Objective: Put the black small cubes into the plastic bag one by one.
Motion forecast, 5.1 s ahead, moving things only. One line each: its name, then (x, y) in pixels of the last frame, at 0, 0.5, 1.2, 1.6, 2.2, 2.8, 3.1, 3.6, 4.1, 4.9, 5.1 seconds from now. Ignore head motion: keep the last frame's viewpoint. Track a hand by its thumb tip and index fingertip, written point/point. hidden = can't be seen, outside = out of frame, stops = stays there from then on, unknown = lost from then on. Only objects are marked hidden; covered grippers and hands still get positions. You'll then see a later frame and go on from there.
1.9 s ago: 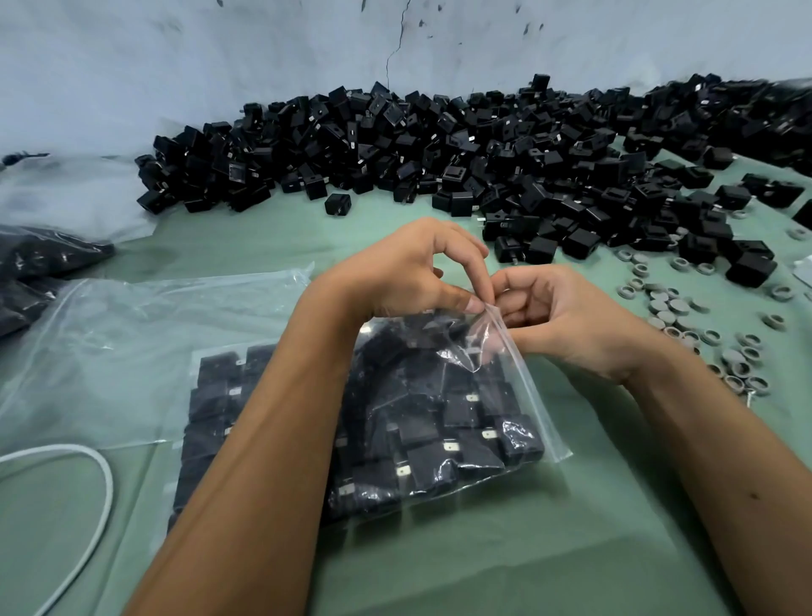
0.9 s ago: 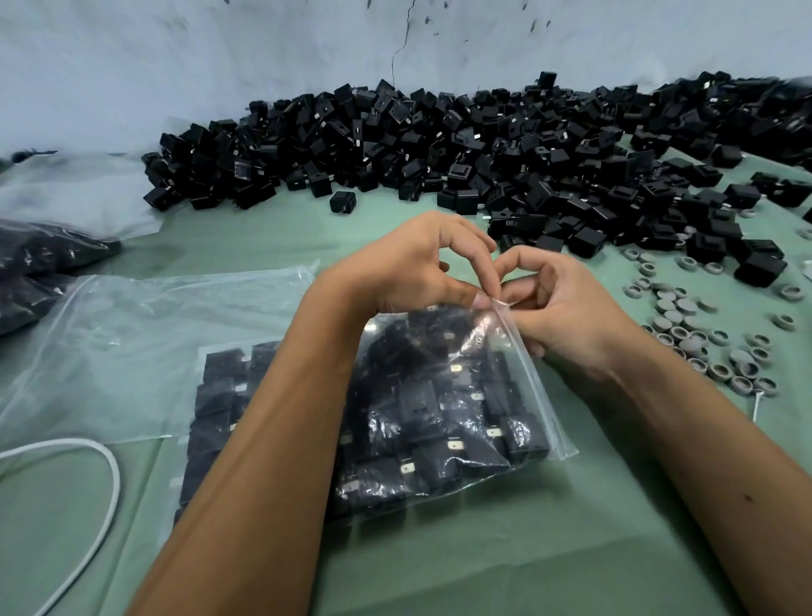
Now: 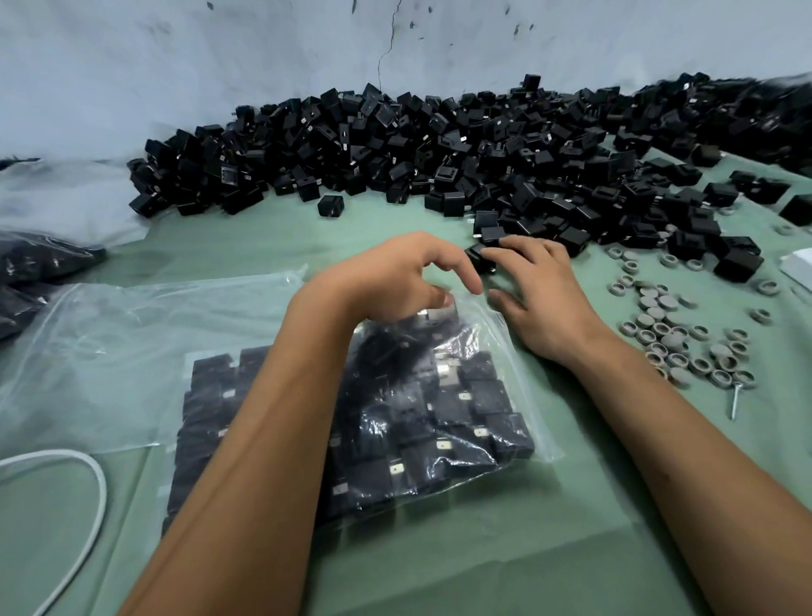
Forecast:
small black cube: (521, 269) (510, 290) (490, 306) (472, 336) hidden hidden hidden hidden hidden hidden hidden
small black cube: (480, 258) (480, 258) (480, 258) (480, 258) (480, 258) (446, 264) (453, 260) (488, 312) (466, 333) hidden hidden
left hand: (453, 296)/(481, 290) (473, 305)/(487, 311) (460, 309)/(466, 296) (461, 305)/(468, 290) (470, 309)/(478, 294) (432, 303)/(441, 290) (439, 303)/(454, 287) (465, 308)/(471, 302) (461, 304)/(466, 293) (462, 303)/(471, 292) (462, 298)/(476, 278)
right hand: (489, 292)/(484, 249) (486, 290)/(481, 273) (482, 326)/(479, 298) (474, 346)/(465, 324) (453, 328)/(480, 293) (438, 281)/(425, 271) (439, 275)/(437, 240) (481, 334)/(471, 303) (480, 337)/(472, 296) (481, 297)/(473, 279) (510, 272)/(509, 265)

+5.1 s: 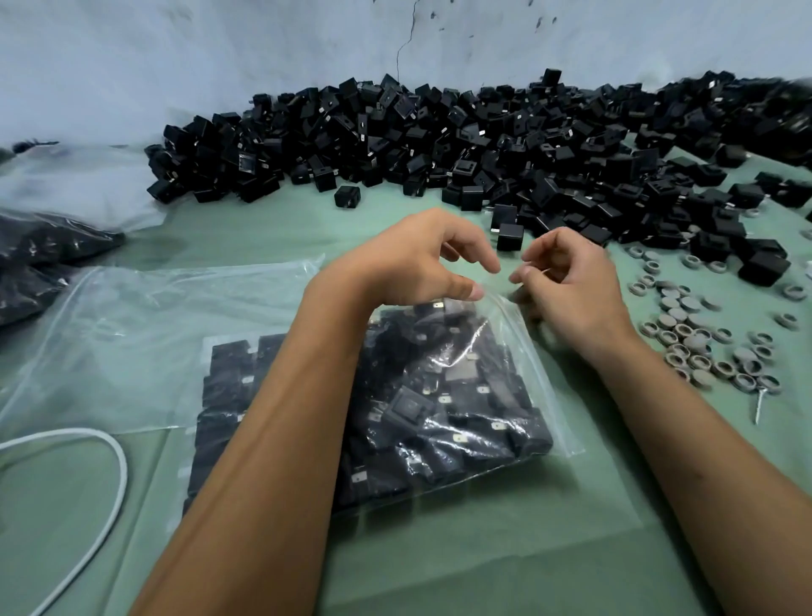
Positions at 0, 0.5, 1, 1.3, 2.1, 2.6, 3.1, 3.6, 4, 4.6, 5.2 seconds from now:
small black cube: (505, 217) (482, 209) (503, 210) (515, 266) (519, 312) (490, 326) (468, 326) (470, 320) hidden hidden hidden
small black cube: (510, 238) (510, 238) (510, 238) (510, 238) (510, 238) (510, 238) (510, 238) (510, 238) (510, 238) (529, 271) (503, 318)
left hand: (481, 291)/(495, 271) (447, 280)/(454, 262) (465, 288)/(494, 281) (483, 302)/(499, 297) (476, 273)/(480, 264) (224, 97)/(247, 115) (212, 110)/(238, 124) (250, 109)/(274, 126) (419, 211)/(428, 209) (458, 290)/(495, 300) (495, 295)/(492, 287)
right hand: (528, 267)/(527, 260) (466, 225)/(481, 191) (491, 210)/(495, 196) (502, 272)/(506, 255) (501, 335)/(485, 274) (491, 323)/(479, 285) (465, 337)/(453, 282) (465, 325)/(461, 268) (504, 276)/(518, 245) (500, 275)/(516, 269) (498, 303)/(491, 295)

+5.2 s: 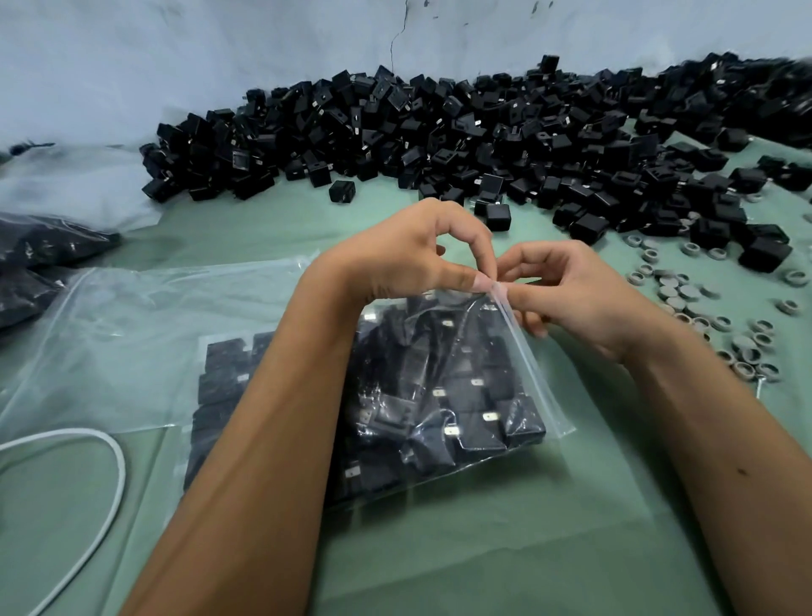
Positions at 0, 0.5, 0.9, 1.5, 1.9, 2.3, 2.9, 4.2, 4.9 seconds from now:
small black cube: (497, 217) (497, 217) (497, 217) (497, 217) (496, 216) (525, 243) (501, 318) hidden hidden
left hand: (489, 288)/(486, 280) (488, 287)/(485, 279) (490, 285)/(493, 278) (502, 299)/(503, 295) (499, 292)/(509, 293) (505, 301)/(506, 303) (500, 307)/(500, 292) (504, 307)/(502, 297) (508, 312)/(508, 302)
right hand: (492, 296)/(486, 288) (485, 291)/(481, 280) (472, 305)/(452, 277) (531, 247)/(519, 229) (484, 267)/(475, 229) (511, 246)/(521, 231) (505, 340)/(488, 319) (553, 248)/(558, 246) (545, 265)/(549, 235)

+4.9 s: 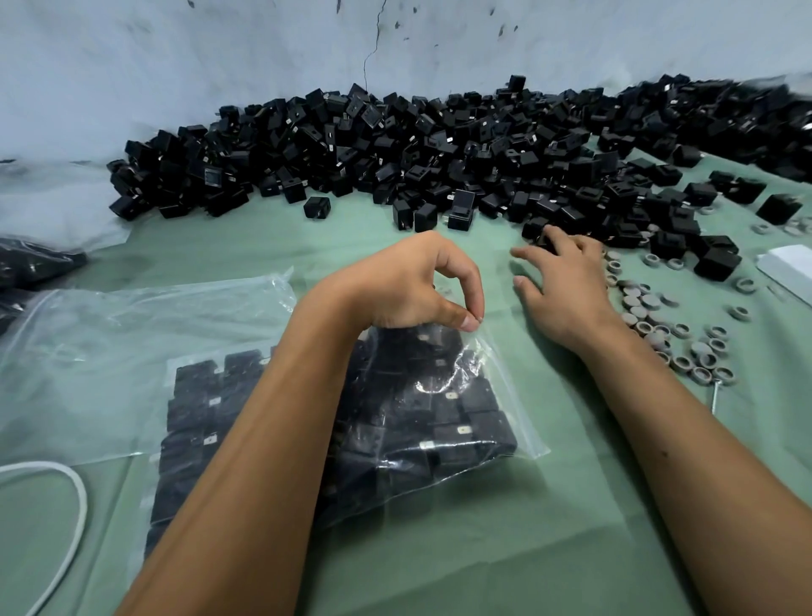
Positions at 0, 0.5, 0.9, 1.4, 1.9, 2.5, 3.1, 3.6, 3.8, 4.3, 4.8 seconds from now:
small black cube: (543, 241) (533, 274) (492, 311) (475, 331) (464, 333) hidden hidden hidden hidden hidden hidden
bunch of small black cubes: hidden hidden hidden hidden (341, 147) (341, 147) (341, 147) (341, 147) (341, 147) (319, 148) (333, 196)
left hand: (480, 326)/(478, 317) (479, 324)/(477, 316) (478, 320)/(481, 307) (475, 319)/(481, 305) (477, 316)/(478, 303) (477, 313)/(479, 303) (408, 294)/(412, 273) (335, 279)/(332, 265) (322, 256)/(315, 251) (300, 122)/(271, 115) (313, 152)/(306, 163)
right hand: (516, 277)/(519, 248) (510, 286)/(511, 272) (476, 306)/(475, 302) (469, 341)/(458, 320) (453, 326)/(455, 314) (425, 350)/(441, 296) (453, 237)/(468, 242) (299, 235)/(293, 184) (282, 204)/(293, 160) (306, 129)/(321, 93) (319, 154)/(329, 153)

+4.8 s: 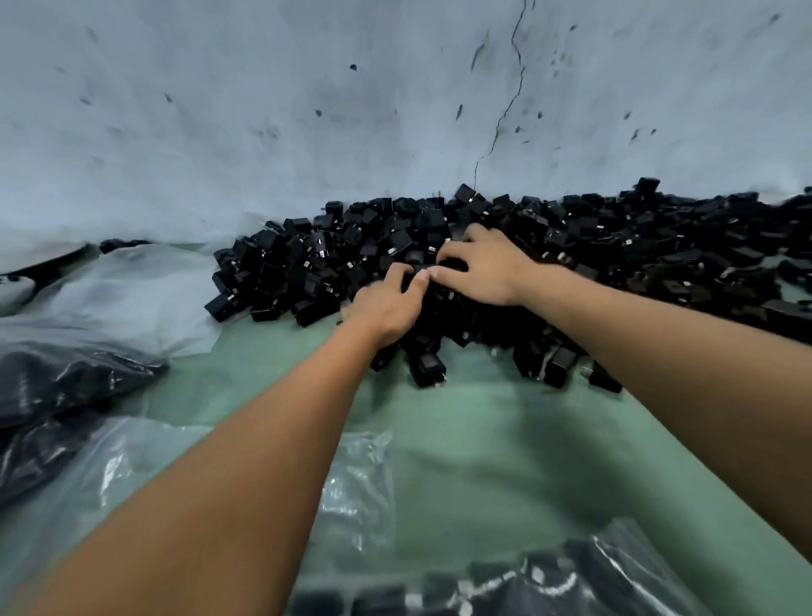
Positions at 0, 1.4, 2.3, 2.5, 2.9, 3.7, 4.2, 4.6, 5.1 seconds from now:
clear zip bag of black cubes: (507, 587) outside outside outside outside outside outside outside outside
bunch of small black cubes: (438, 318) outside stops
small black cube: hidden hidden hidden hidden hidden (543, 517) (731, 526) (777, 595) outside
left hand: (423, 269)/(410, 273) outside outside outside outside (554, 518)/(577, 507) (713, 558)/(739, 541) (730, 583)/(739, 549) outside
right hand: (429, 272)/(438, 266) outside outside outside outside outside (764, 544)/(737, 485) (770, 573)/(765, 553) (757, 584)/outside

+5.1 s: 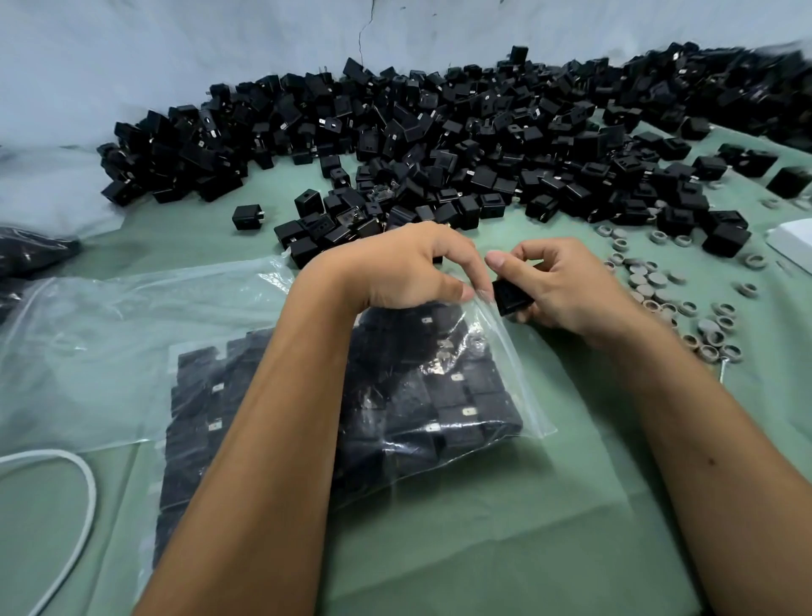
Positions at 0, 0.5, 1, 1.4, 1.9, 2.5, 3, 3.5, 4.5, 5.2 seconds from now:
small black cube: (511, 296) (482, 322) (469, 322) hidden hidden hidden hidden hidden hidden hidden
small black cube: (397, 278) (397, 278) (397, 278) (397, 278) (404, 274) (426, 267) (437, 259) (458, 268) (491, 339) (474, 357)
left hand: (471, 294)/(492, 296) (472, 293)/(481, 285) (472, 291)/(481, 280) (411, 250)/(420, 243) (381, 273)/(399, 271) (421, 271)/(433, 252) (422, 248)/(433, 226) (431, 253)/(447, 242) (483, 303)/(491, 291) (482, 302)/(491, 289)
right hand: (487, 250)/(501, 290) (489, 312)/(471, 300) (451, 305)/(452, 309) (478, 272)/(480, 273) (478, 270)/(479, 272) (477, 269)/(477, 268) (473, 251)/(473, 233) (456, 283)/(448, 249) (490, 340)/(467, 329) (477, 353)/(467, 352)

